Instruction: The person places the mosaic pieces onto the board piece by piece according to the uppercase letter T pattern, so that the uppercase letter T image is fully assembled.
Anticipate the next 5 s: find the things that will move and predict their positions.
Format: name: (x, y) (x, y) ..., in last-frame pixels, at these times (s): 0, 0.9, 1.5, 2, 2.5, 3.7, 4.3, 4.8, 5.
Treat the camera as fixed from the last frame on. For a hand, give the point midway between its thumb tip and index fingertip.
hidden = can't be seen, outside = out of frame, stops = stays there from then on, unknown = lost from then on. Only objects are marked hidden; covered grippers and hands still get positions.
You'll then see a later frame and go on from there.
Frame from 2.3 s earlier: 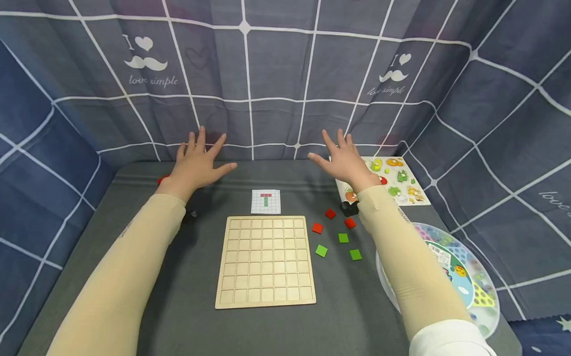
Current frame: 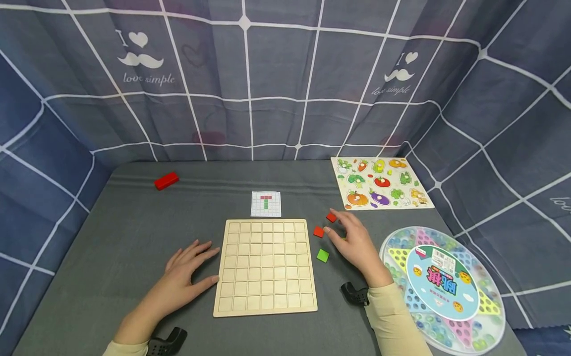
red square mosaic tile: (319, 232) (319, 232) (318, 232) (318, 232) (308, 225) (255, 237) stops
right hand: (326, 221) (322, 227) (319, 233) (318, 234) (308, 229) (254, 241) (260, 232) (298, 220) (311, 218)

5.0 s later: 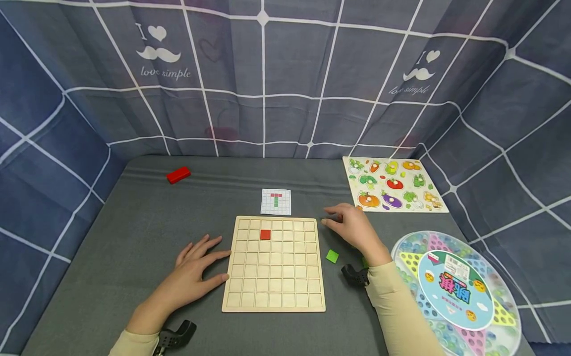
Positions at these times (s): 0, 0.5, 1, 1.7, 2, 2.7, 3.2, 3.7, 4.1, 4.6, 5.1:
red square mosaic tile: (341, 217) (341, 217) (342, 217) (342, 216) (343, 216) (331, 211) (306, 220) (282, 230) (275, 235) stops
right hand: (322, 217) (342, 216) (343, 218) (343, 220) (344, 218) (330, 214) (303, 222) (281, 232) (274, 237) (289, 229) (332, 222)

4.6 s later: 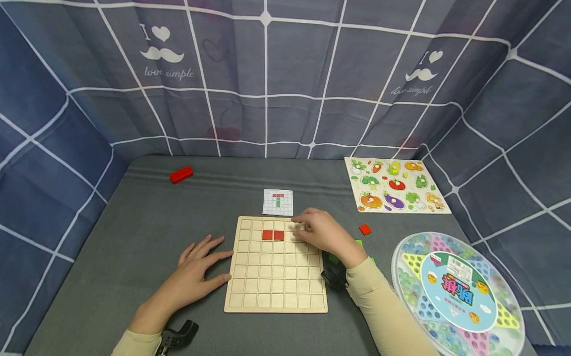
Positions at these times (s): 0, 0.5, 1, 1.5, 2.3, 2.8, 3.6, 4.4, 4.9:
red square mosaic tile: (365, 229) (365, 229) (364, 228) (364, 228) (364, 227) (363, 226) (326, 223) (292, 235) (289, 236)
right hand: (291, 229) (334, 222) (361, 224) (366, 228) (365, 230) (363, 228) (324, 226) (290, 236) (287, 238)

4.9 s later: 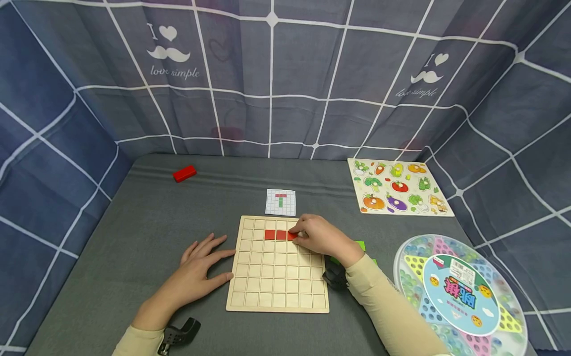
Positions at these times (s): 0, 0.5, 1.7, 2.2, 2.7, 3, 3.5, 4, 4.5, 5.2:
green square mosaic tile: (361, 244) (361, 244) (361, 244) (360, 245) (360, 244) (360, 244) (357, 241) (331, 234) (302, 237) (281, 246)
right hand: (289, 239) (305, 230) (360, 239) (359, 244) (357, 245) (357, 245) (355, 243) (328, 238) (299, 241) (277, 250)

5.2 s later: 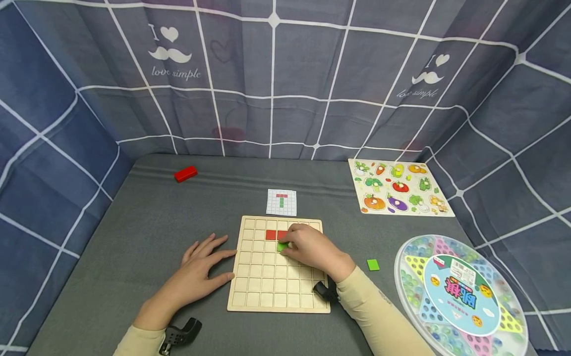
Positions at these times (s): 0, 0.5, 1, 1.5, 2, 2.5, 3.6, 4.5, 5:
green square mosaic tile: (337, 258) (337, 258) (337, 258) (337, 258) (338, 257) (338, 257) (336, 255) (302, 252) (284, 258)
right hand: (278, 250) (284, 247) (313, 242) (332, 250) (338, 259) (337, 259) (336, 258) (302, 254) (283, 261)

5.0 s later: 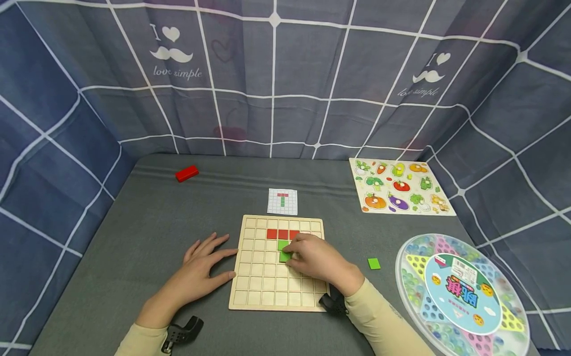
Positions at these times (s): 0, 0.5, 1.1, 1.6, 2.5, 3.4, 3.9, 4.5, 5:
green square mosaic tile: (374, 263) (374, 263) (374, 263) (374, 263) (375, 263) (375, 263) (371, 261) (357, 255) (336, 253)
right hand: (284, 260) (281, 261) (307, 254) (341, 255) (370, 262) (373, 265) (370, 263) (355, 258) (332, 256)

